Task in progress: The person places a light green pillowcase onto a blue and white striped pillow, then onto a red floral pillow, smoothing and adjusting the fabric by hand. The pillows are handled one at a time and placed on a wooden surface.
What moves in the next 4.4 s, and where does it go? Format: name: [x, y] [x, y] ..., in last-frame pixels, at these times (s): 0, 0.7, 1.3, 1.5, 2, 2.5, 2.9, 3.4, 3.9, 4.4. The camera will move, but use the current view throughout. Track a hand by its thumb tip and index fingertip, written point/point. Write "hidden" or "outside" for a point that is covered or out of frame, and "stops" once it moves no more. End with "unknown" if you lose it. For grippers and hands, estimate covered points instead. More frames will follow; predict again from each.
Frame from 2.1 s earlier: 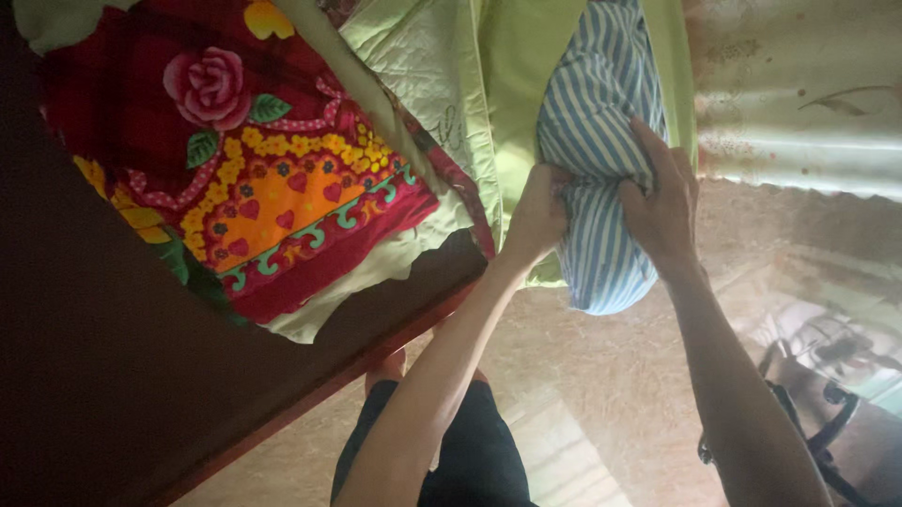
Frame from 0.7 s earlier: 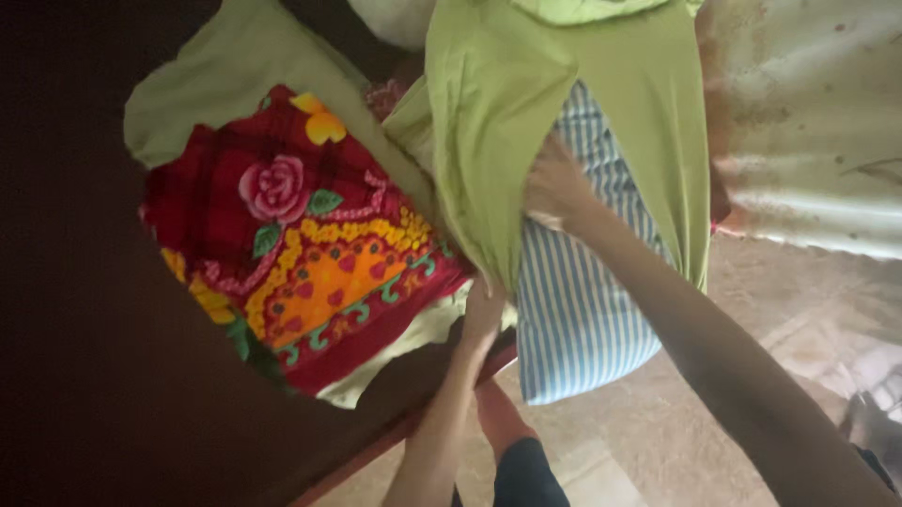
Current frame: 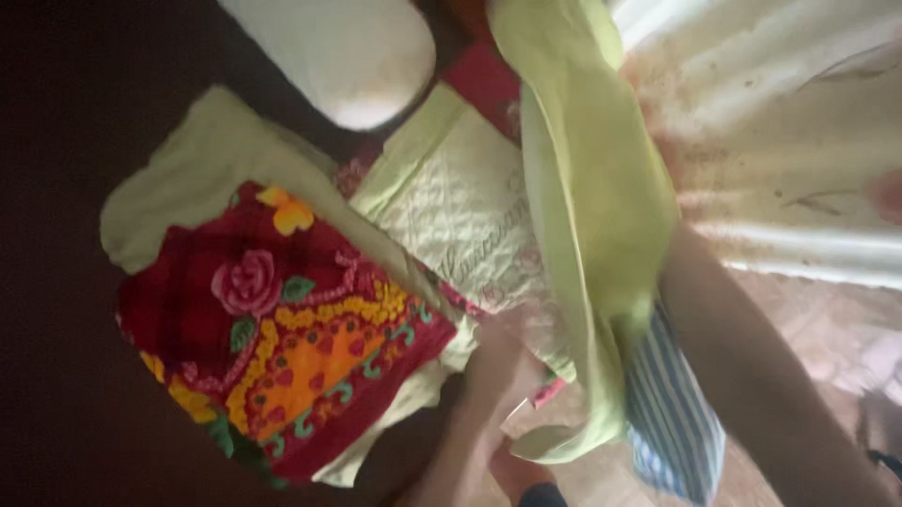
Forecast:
blue and white striped pillow: [665, 387] [639, 477] [606, 371] [535, 304] [529, 264] [578, 285] [578, 292] [582, 372] [577, 359] [554, 333]
light green embroidered pillowcase: [592, 197] [655, 246] [623, 199] [526, 133] [557, 174] [628, 223] [642, 248] [615, 293] [614, 289] [644, 308]
left hand: [528, 337]/[536, 297] [667, 105]/[664, 113] [531, 262]/[542, 251] [466, 290]/[461, 282] [439, 334]/[423, 316] [571, 409]/[620, 399] [565, 359]/[594, 342] [590, 436]/[614, 400] [593, 395]/[601, 385] [542, 349]/[536, 341]
right hand: [548, 153]/[552, 127] [623, 215]/[630, 196] [585, 177]/[604, 147] [534, 181]/[552, 153] [491, 341]/[519, 296] [594, 389]/[605, 387] [599, 377]/[614, 382] [610, 416]/[624, 405] [613, 405]/[625, 401] [617, 414]/[635, 406]

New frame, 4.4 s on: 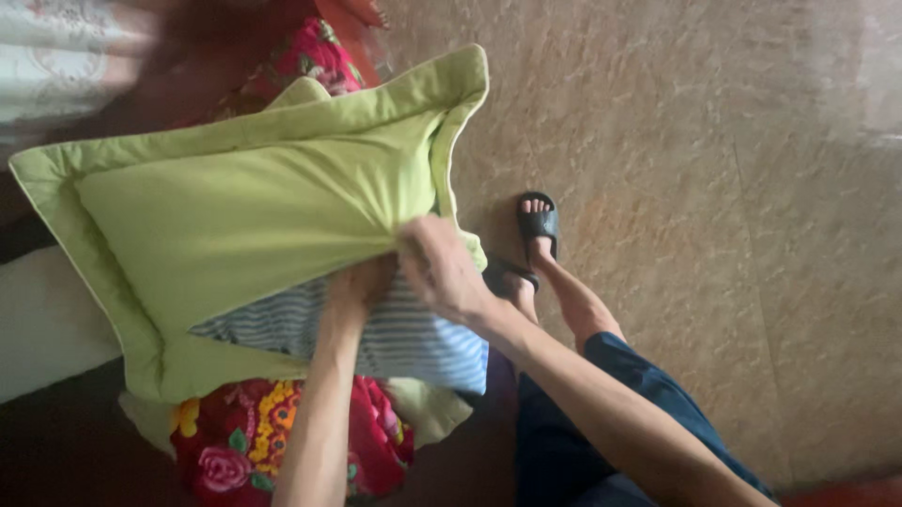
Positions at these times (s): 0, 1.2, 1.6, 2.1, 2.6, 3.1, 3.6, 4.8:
blue and white striped pillow: [303, 313] [326, 299] [331, 265] [350, 271] [327, 245] [331, 262] [284, 307] [374, 286]
light green embroidered pillowcase: [261, 225] [254, 215] [263, 201] [269, 213] [294, 211] [317, 217] [271, 260] [258, 253]
left hand: [382, 249]/[382, 241] [455, 296]/[452, 268] [437, 231]/[440, 213] [434, 300]/[430, 293] [456, 197]/[435, 172] [392, 225]/[407, 208] [252, 311]/[276, 295] [225, 326]/[227, 328]
right hand: [407, 265]/[400, 243] [423, 232]/[404, 218] [480, 243]/[487, 234] [509, 201]/[507, 184] [495, 161]/[495, 157] [519, 155]/[523, 149] [370, 140]/[371, 128] [277, 303]/[254, 301]

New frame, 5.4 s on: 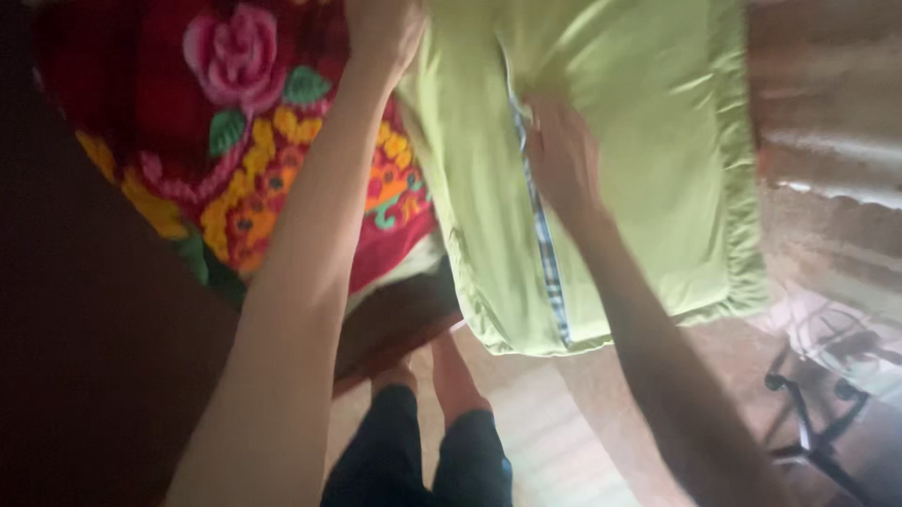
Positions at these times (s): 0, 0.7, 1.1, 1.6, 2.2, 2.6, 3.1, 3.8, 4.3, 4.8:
blue and white striped pillow: [540, 218] [568, 240] hidden hidden hidden hidden hidden hidden hidden hidden
light green embroidered pillowcase: [599, 141] [664, 159] [573, 151] [430, 91] [379, 40] [404, 75] [427, 75] [398, 68] [407, 67] [435, 107]
right hand: [546, 140]/[540, 121] [759, 315]/[778, 278] [595, 276]/[599, 274] [498, 295]/[503, 287] [515, 262]/[511, 266] [609, 235]/[579, 244] [610, 264]/[633, 283] [438, 335]/[437, 331] [378, 270]/[419, 273] [335, 204]/[338, 188]

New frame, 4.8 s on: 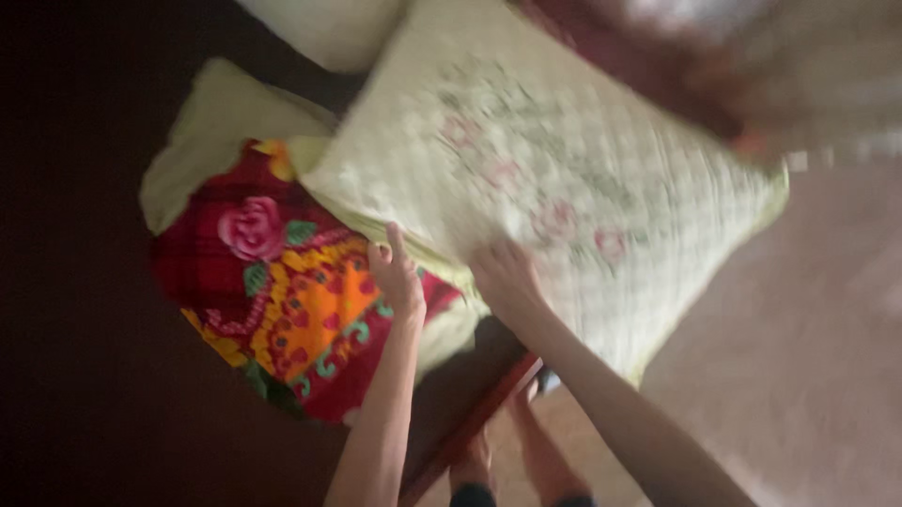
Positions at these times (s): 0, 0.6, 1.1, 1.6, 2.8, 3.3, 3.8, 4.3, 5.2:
light green embroidered pillowcase: [536, 176] [548, 177] [519, 160] [523, 164] [335, 183] [356, 220] [396, 201] [403, 187] [403, 187]
light green embroidered pillowcase: [519, 137] [519, 137] [519, 137] [519, 137] [519, 137] [519, 137] [519, 137] [519, 137] [644, 158]
left hand: [395, 237]/[402, 248] [388, 168]/[389, 168] [370, 180]/[355, 180] [493, 227]/[476, 222] [333, 248]/[266, 276] [367, 289]/[303, 305] [437, 230]/[391, 203] [604, 191]/[578, 187] [596, 274]/[580, 273]
right hand: [481, 281]/[480, 267] [502, 130]/[511, 114] [487, 6]/outside [616, 88]/[618, 73] [439, 157]/[468, 125] [454, 215]/[465, 171] [508, 218]/[513, 188] [648, 202]/[665, 181] [594, 202]/[589, 203]

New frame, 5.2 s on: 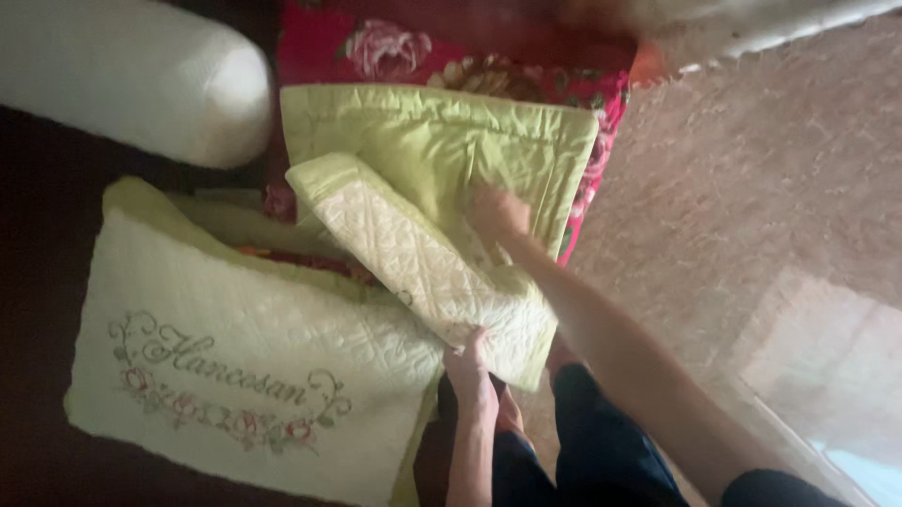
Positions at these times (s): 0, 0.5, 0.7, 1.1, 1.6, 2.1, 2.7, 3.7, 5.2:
light green embroidered pillowcase: [444, 218] [457, 216] [453, 221] [439, 254] [422, 256] [411, 246] [449, 111] outside hidden
red floral pillow: [444, 73] [444, 73] [444, 73] [451, 133] [511, 191] [530, 182] [760, 340] [585, 396] [610, 431]
left hand: [479, 332]/[472, 324] [500, 266]/[493, 251] [473, 213]/[472, 168] [376, 243]/[371, 225] [356, 236]/[356, 224] [331, 228]/[331, 170] [516, 166]/[506, 144] [896, 380]/outside unknown
right hand: [482, 201]/[482, 198] [528, 245]/[526, 243] [513, 239]/[508, 235] [493, 115]/[510, 71] [547, 203]/[560, 167] [549, 122]/[560, 103] outside [756, 376]/outside outside

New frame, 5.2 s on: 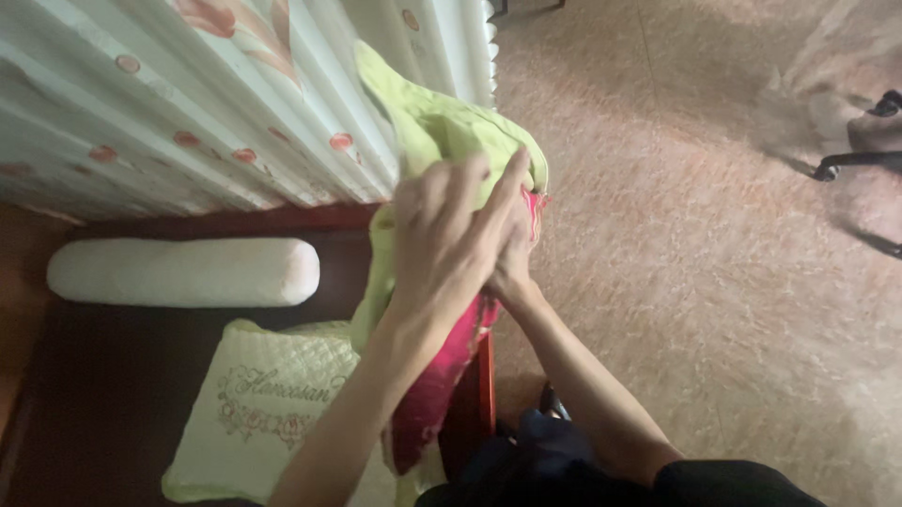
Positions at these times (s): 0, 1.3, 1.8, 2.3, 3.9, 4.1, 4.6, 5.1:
light green embroidered pillowcase: [444, 148] [430, 182] [441, 200] [438, 145] [438, 130] [408, 175] [446, 281] [450, 276]
red floral pillow: [458, 338] [476, 306] [475, 319] [465, 245] [496, 210] [488, 231] [510, 377] [510, 329]
left hand: [511, 208]/[507, 163] [440, 244]/[414, 214] [454, 261]/[432, 204] [399, 279]/[392, 255] [425, 245]/[432, 216] [421, 284]/[424, 251] [448, 305]/[452, 306] [458, 289]/[460, 293]
right hand: [464, 212]/[483, 179] [456, 207]/[457, 170] [458, 207]/[476, 157] [479, 152]/[518, 94] [504, 95]/[514, 63] [474, 152]/[494, 125] [515, 259]/[526, 250] [475, 316]/[488, 291]

